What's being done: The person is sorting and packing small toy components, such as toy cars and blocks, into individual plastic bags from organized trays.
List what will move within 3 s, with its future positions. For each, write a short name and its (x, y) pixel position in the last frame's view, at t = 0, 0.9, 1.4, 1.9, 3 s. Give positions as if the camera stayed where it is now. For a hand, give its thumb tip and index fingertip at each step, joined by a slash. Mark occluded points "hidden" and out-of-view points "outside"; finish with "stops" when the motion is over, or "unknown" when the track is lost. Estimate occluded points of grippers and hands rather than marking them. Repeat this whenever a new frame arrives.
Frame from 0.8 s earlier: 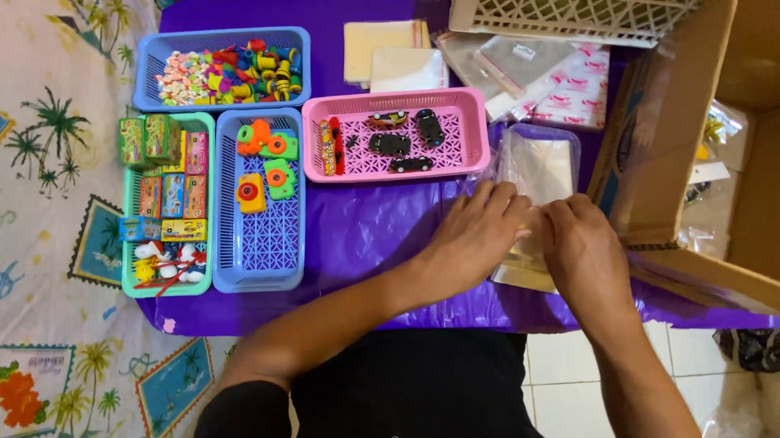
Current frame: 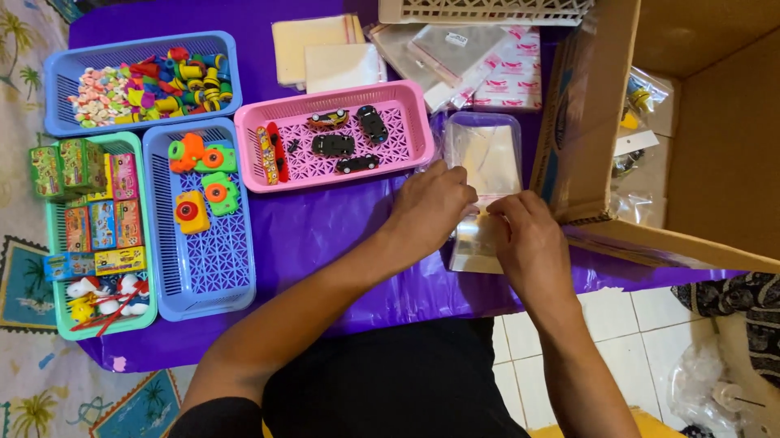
small clear plastic bag: hidden (484, 208) (479, 205) (491, 208) (355, 224)
left hand: (473, 209)/(466, 206) (478, 194)/(475, 194) (478, 200)/(480, 181) (487, 201)/(492, 191) (346, 239)/(339, 231)
right hand: (497, 219)/(495, 215) (496, 210)/(491, 204) (496, 193)/(492, 190) (511, 196)/(510, 193) (377, 236)/(384, 232)

